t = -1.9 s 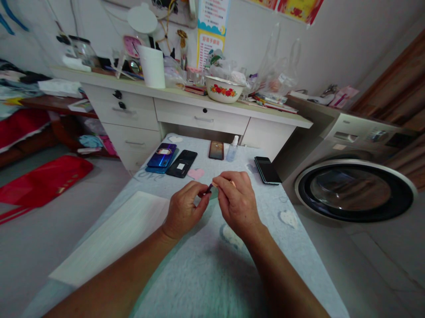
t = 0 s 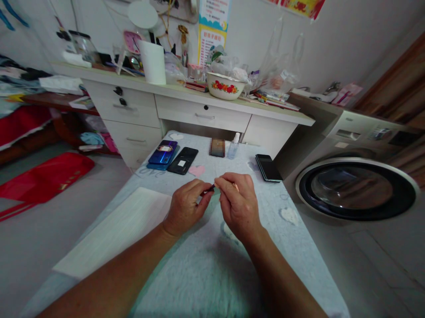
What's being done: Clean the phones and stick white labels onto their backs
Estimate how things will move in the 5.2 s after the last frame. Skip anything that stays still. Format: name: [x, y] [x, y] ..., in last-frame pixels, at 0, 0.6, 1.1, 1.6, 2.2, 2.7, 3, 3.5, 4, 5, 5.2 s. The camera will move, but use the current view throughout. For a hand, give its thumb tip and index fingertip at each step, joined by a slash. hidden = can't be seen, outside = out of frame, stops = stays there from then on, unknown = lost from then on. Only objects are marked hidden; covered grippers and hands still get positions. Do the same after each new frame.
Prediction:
right hand: [223, 191]/[213, 182] [234, 185]/[224, 176] [234, 187]/[224, 178] [227, 190]/[218, 181] [239, 183]/[230, 175] [229, 189]/[220, 180] [230, 188]/[220, 179] [239, 183]/[230, 175] stops

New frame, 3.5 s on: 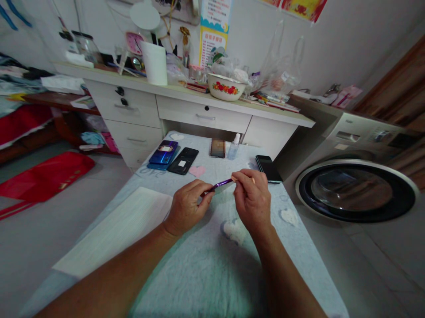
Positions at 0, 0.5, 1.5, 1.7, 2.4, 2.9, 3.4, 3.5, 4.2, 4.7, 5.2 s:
right hand: [240, 183]/[230, 175] [240, 183]/[231, 176] [238, 184]/[229, 176] [240, 183]/[232, 176] [234, 187]/[225, 178] [232, 188]/[223, 180] [241, 182]/[232, 175] [241, 182]/[232, 175] [231, 189]/[222, 180] [233, 188]/[223, 180] [242, 181]/[234, 175]

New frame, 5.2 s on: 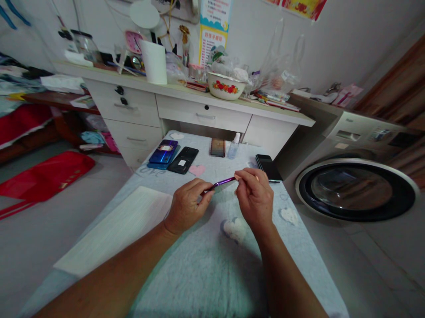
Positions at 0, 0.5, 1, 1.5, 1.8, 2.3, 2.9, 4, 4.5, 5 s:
purple-magenta smartphone: [219, 185] [220, 184] [220, 183] [220, 183] [220, 184] [217, 185] [217, 183] [217, 192] [214, 194] [221, 191]
small orange wiping cloth: [237, 178] [240, 188] [238, 187] [234, 189] [236, 188] [235, 188] [235, 188] hidden hidden hidden
left hand: [212, 192]/[214, 190] [211, 192]/[213, 189] [210, 190]/[211, 189] [210, 190]/[212, 189] [212, 192]/[211, 192] [214, 193]/[213, 192] [209, 191]/[211, 187] [211, 197]/[212, 200] [211, 196]/[213, 197] [212, 195]/[213, 197]
right hand: [242, 180]/[234, 174] [243, 176]/[237, 173] [239, 176]/[234, 174] [236, 177]/[231, 176] [238, 178]/[233, 175] [239, 179]/[231, 176] [239, 179]/[231, 176] [222, 190]/[213, 186] [215, 192]/[209, 190] [229, 186]/[223, 184]

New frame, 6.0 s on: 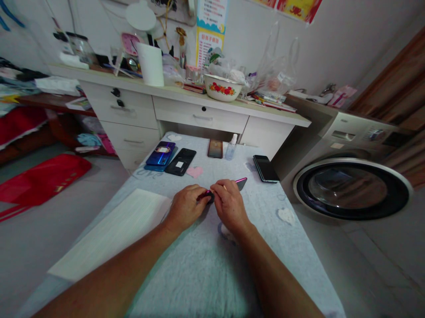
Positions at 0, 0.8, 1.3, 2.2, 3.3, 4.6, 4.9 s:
right hand: [216, 192]/[208, 189] [234, 184]/[227, 181] [239, 181]/[233, 179] [219, 191]/[211, 187] [236, 182]/[230, 179] [218, 191]/[211, 188] [221, 189]/[214, 186]

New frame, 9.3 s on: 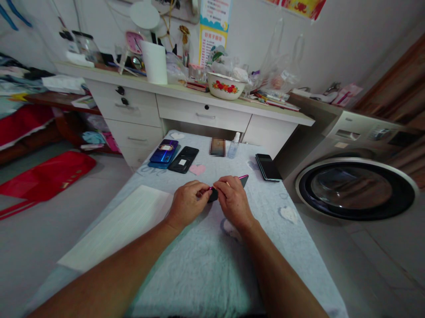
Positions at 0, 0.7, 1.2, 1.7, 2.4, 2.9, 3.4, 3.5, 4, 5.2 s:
purple-magenta smartphone: [214, 193] [214, 194] [216, 192] [221, 189] [214, 191] [221, 189] stops
right hand: [218, 189]/[211, 186] [218, 189]/[211, 187] [221, 187]/[214, 184] [236, 181]/[230, 179] [218, 188]/[211, 186] [240, 180]/[233, 178] [247, 176]/[243, 175] [247, 176]/[244, 174] [247, 181]/[243, 180] [247, 186]/[242, 186]

